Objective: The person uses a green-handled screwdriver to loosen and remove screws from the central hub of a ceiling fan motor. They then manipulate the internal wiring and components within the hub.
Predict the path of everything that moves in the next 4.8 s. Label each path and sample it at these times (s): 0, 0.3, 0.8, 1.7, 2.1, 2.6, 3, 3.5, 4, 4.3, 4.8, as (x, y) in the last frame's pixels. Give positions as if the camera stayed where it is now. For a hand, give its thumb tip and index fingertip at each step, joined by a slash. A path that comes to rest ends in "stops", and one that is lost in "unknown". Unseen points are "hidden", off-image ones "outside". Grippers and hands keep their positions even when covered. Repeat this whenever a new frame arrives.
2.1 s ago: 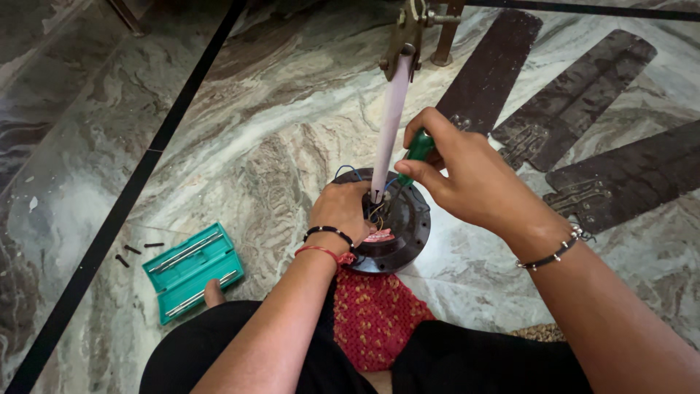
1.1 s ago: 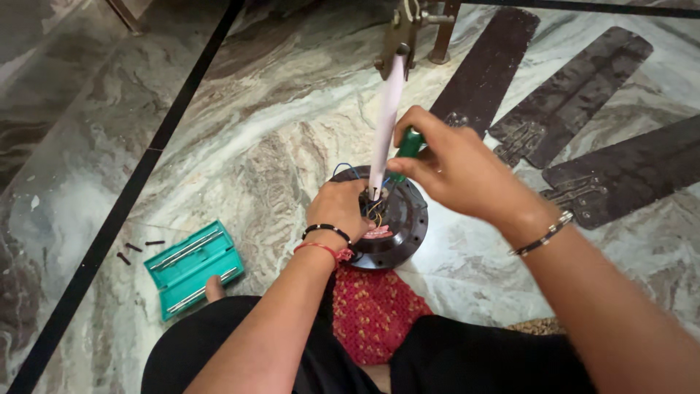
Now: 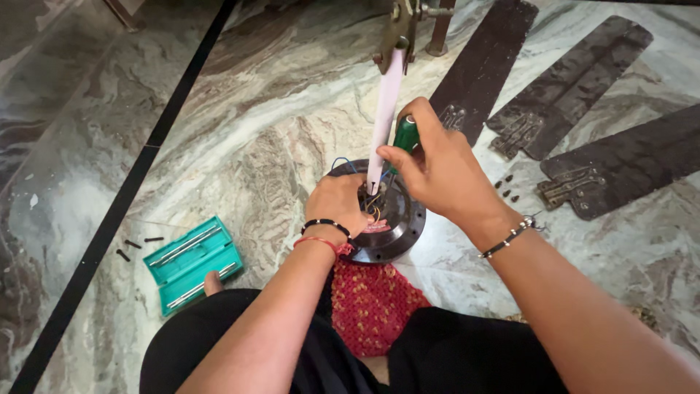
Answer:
green-handled screwdriver: (398, 154) (394, 155) (394, 155) (450, 172) (444, 177) (444, 175) (444, 170) (453, 166) stops
left hand: (372, 215)/(370, 186) (372, 219)/(369, 186) (369, 219)/(370, 190) (349, 203)/(361, 173) (354, 202)/(363, 181) (364, 221)/(364, 187) (364, 207)/(367, 194) (355, 201)/(362, 190) (382, 209)/(377, 178) (378, 209)/(375, 179) (368, 203)/(374, 181)
right hand: (382, 151)/(407, 126) (381, 153)/(402, 125) (378, 150)/(401, 123) (453, 153)/(471, 146) (444, 160)/(462, 149) (443, 163)/(463, 148) (446, 158)/(464, 145) (461, 148)/(481, 137) (460, 147)/(478, 137) (464, 144)/(483, 135) (469, 143)/(483, 137)

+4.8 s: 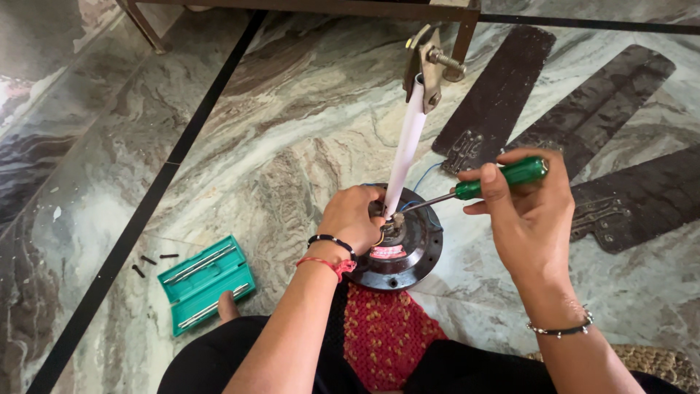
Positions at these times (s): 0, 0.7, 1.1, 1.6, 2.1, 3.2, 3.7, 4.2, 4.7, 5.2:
green-handled screwdriver: (472, 189) (458, 188) (453, 192) (456, 192) (465, 190) (471, 200) (470, 204) (468, 213) (467, 211) (467, 205)
left hand: (381, 221)/(388, 199) (371, 222)/(365, 196) (376, 233)/(366, 185) (376, 222)/(378, 198) (393, 224)/(382, 210) stops
right hand: (488, 167)/(502, 160) (463, 178)/(486, 167) (459, 174)/(479, 167) (460, 172)/(483, 167) (478, 165)/(494, 161) (499, 176)/(504, 184) (501, 182)/(502, 191) (495, 196)/(499, 205) (497, 195)/(496, 199) (499, 195)/(498, 186)

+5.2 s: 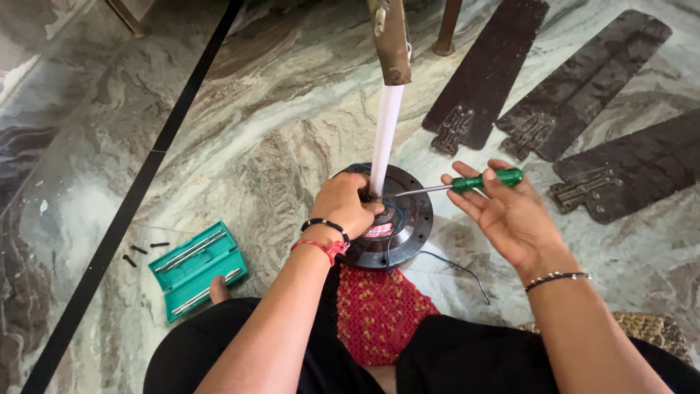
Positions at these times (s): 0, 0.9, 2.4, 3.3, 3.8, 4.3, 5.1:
right hand: (491, 173)/(490, 165) (510, 149)/(498, 156) (513, 179)/(508, 170) (501, 175)/(504, 171) (499, 171)/(503, 171) (503, 170)/(505, 175) (497, 176)/(501, 170)

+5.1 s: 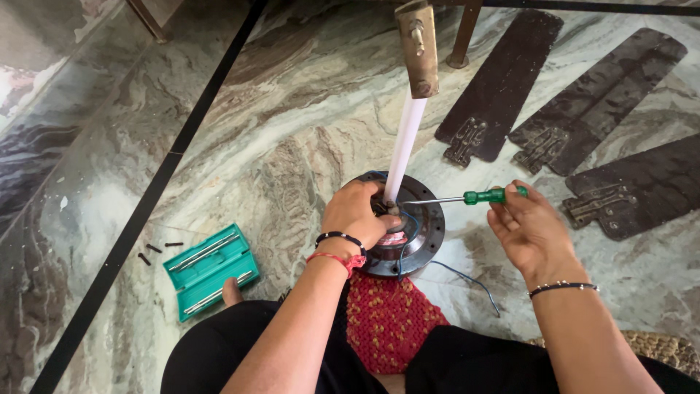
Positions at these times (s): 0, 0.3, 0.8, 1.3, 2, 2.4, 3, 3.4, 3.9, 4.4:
right hand: (509, 188)/(514, 183) (512, 177)/(502, 186) (509, 185)/(509, 188) (509, 188)/(507, 188) (518, 181)/(518, 182) (519, 186)/(514, 182) (516, 199)/(509, 186) (524, 195)/(513, 188) (524, 188)/(514, 190) (521, 194)/(522, 197)

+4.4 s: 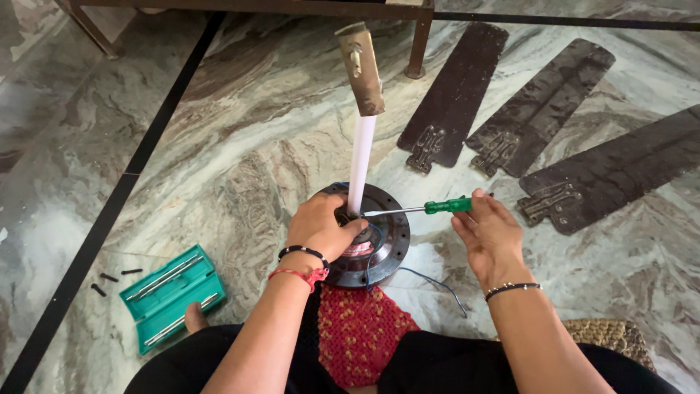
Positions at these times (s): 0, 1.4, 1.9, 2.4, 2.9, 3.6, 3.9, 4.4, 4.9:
left hand: (365, 224)/(350, 208) (361, 235)/(350, 219) (357, 241)/(350, 223) stops
right hand: (477, 195)/(478, 198) (472, 204)/(475, 198) (471, 203)/(473, 198) (470, 200)/(467, 198) (468, 202)/(467, 197) (475, 204)/(466, 196) (470, 201)/(466, 198) (469, 208)/(465, 196) (466, 202)/(473, 197)

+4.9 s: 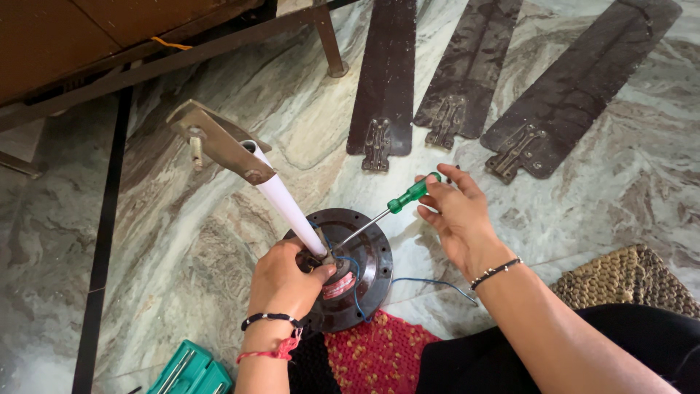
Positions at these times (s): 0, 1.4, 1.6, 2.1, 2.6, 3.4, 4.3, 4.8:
left hand: (331, 268)/(318, 250) (334, 264)/(320, 252) (333, 265)/(319, 252) (333, 264)/(319, 252) (330, 267)/(317, 253) (310, 265)/(309, 247) stops
right hand: (430, 180)/(437, 170) (427, 169)/(424, 175) (423, 172)/(418, 177) (421, 170)/(419, 178) (415, 174)/(421, 188) (418, 176)/(422, 192) (420, 190)/(421, 194) (421, 188)/(421, 194)

